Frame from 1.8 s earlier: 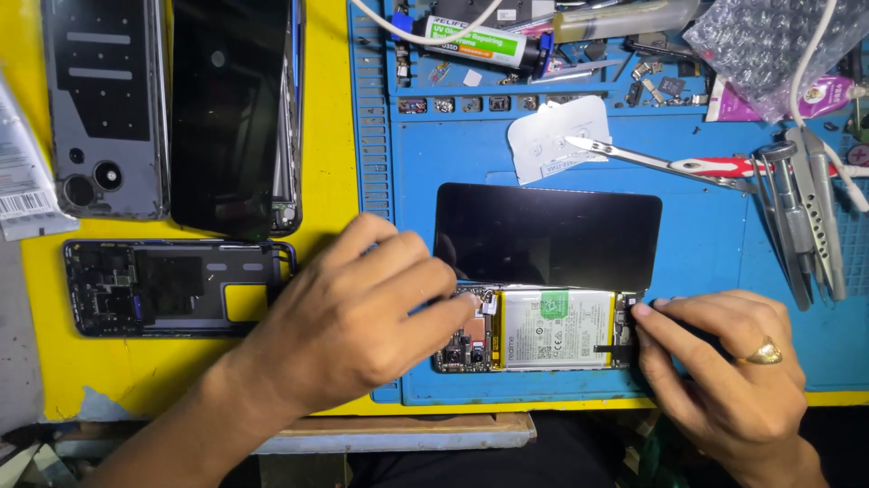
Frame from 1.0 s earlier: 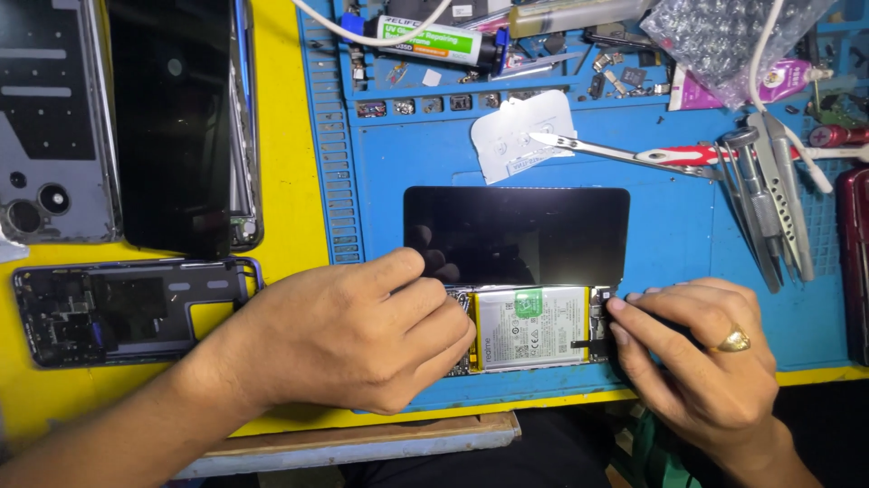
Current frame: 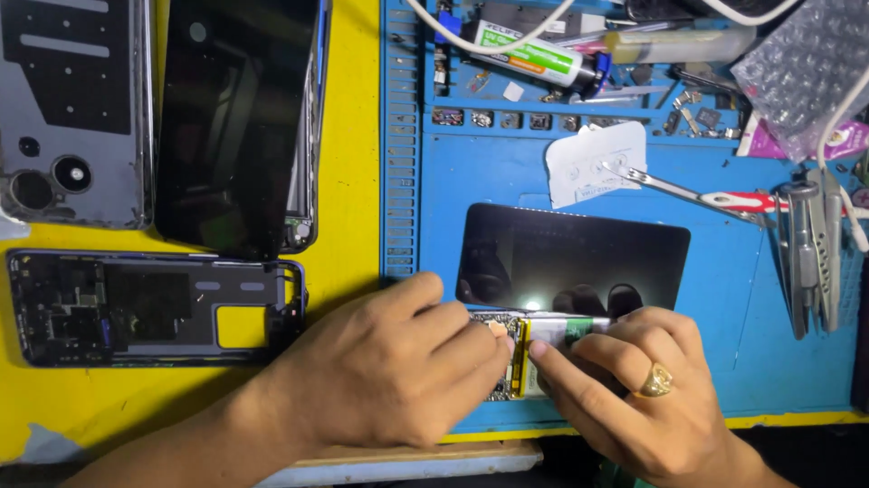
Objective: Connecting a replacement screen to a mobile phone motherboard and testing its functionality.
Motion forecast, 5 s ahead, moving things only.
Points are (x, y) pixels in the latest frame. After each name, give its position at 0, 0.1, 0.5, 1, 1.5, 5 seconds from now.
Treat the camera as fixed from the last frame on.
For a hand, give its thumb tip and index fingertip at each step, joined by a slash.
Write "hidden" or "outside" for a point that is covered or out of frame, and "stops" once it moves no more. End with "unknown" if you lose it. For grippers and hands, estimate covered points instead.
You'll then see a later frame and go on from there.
left hand: (506, 352)/(475, 356) (505, 346)/(476, 356) (487, 345)/(452, 358) (460, 331)/(456, 312) (479, 331)/(438, 342) (541, 398)/(534, 432)
right hand: (543, 361)/(539, 344) (537, 358)/(531, 337) (541, 348)/(515, 337) (533, 366)/(513, 339) (544, 372)/(521, 341) unknown

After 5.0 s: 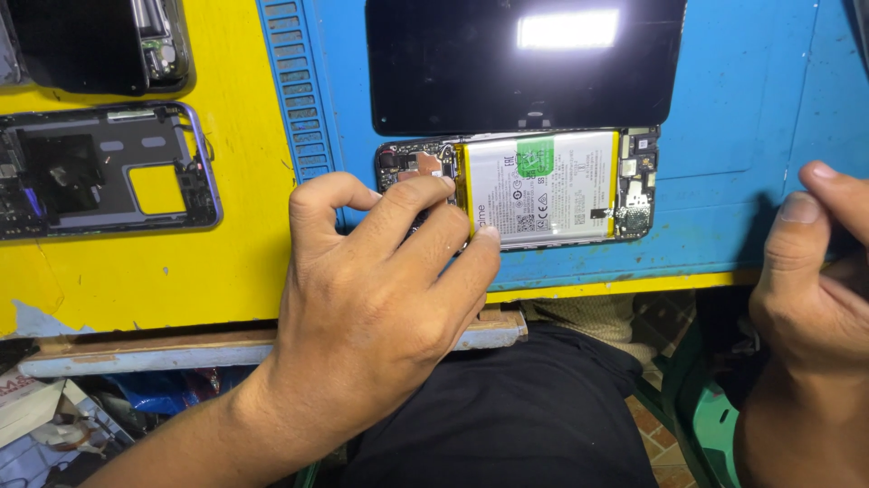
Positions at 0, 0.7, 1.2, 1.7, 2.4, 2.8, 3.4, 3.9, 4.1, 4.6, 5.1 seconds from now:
left hand: (469, 215)/(467, 261) (477, 247)/(474, 253) (483, 259)/(477, 256) (483, 265)/(478, 256) (478, 254)/(472, 249) (470, 240)/(469, 235) (466, 246)/(462, 231) (465, 247)/(459, 230) (463, 251)/(461, 236) (469, 158)/(452, 168) outside

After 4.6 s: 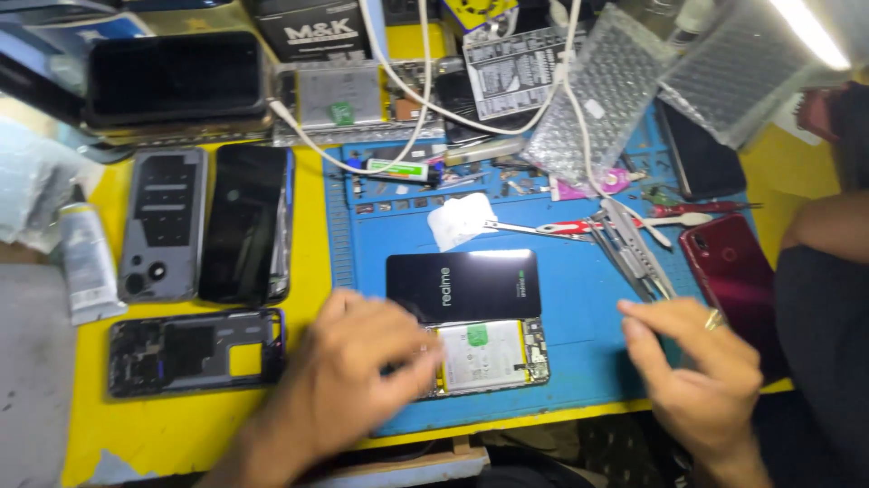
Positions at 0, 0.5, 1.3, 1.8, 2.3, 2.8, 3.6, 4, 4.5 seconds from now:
left hand: (440, 350)/(432, 354) (419, 257)/(419, 237) (427, 275)/(425, 252) (427, 271)/(427, 241) (412, 270)/(429, 245) (414, 266)/(420, 243) (390, 242)/(398, 235) (398, 266)/(400, 286) (395, 248)/(365, 270)
right hand: (627, 316)/(622, 309) (473, 210)/(465, 208) (469, 274)/(455, 253) (471, 268)/(454, 252) (472, 269)/(454, 252) (464, 268)/(455, 250) (483, 212)/(477, 206) (474, 240)/(458, 229) (471, 224)/(462, 218)

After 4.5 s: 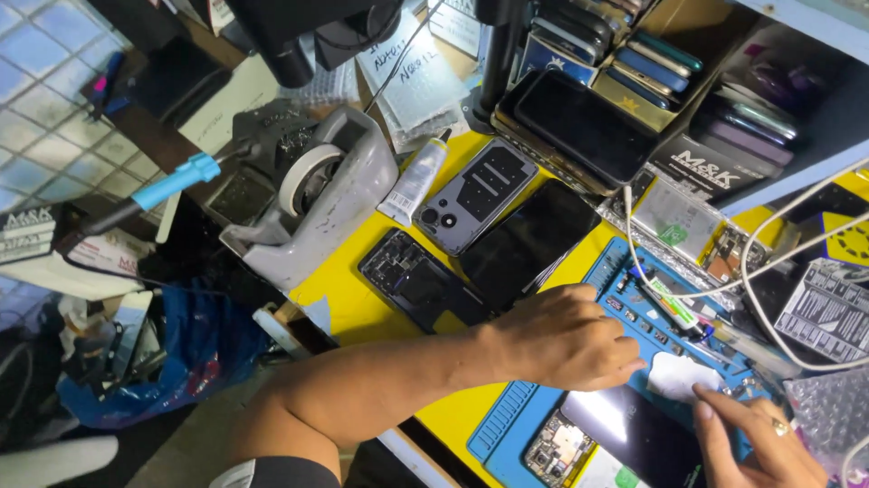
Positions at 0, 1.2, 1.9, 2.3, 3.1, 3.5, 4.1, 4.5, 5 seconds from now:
left hand: (642, 365)/(602, 357) (640, 349)/(600, 371) (668, 336)/(617, 355) (678, 335)/(643, 341) (675, 335)/(682, 338) (680, 377)/(675, 383) (672, 394)/(662, 399) (671, 397)/(662, 398) (669, 393)/(652, 400)
right hand: (703, 396)/(700, 386) (844, 411)/(806, 436) outside/(824, 427) (846, 410)/(805, 431) (828, 407)/(793, 437) (798, 407)/(768, 430) (798, 404)/(760, 412) stops

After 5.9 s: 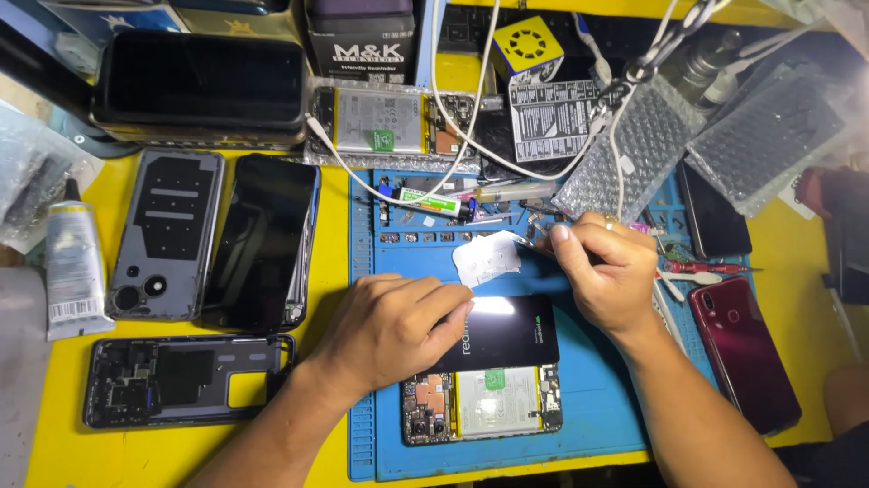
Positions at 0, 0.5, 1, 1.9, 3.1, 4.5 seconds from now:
left hand: (467, 301)/(466, 306) (459, 292)/(460, 290) stops
right hand: (554, 226)/(554, 261) (553, 227)/(554, 263) (550, 226)/(550, 263) (548, 229)/(542, 257) (547, 232)/(536, 255) (544, 233)/(542, 264)

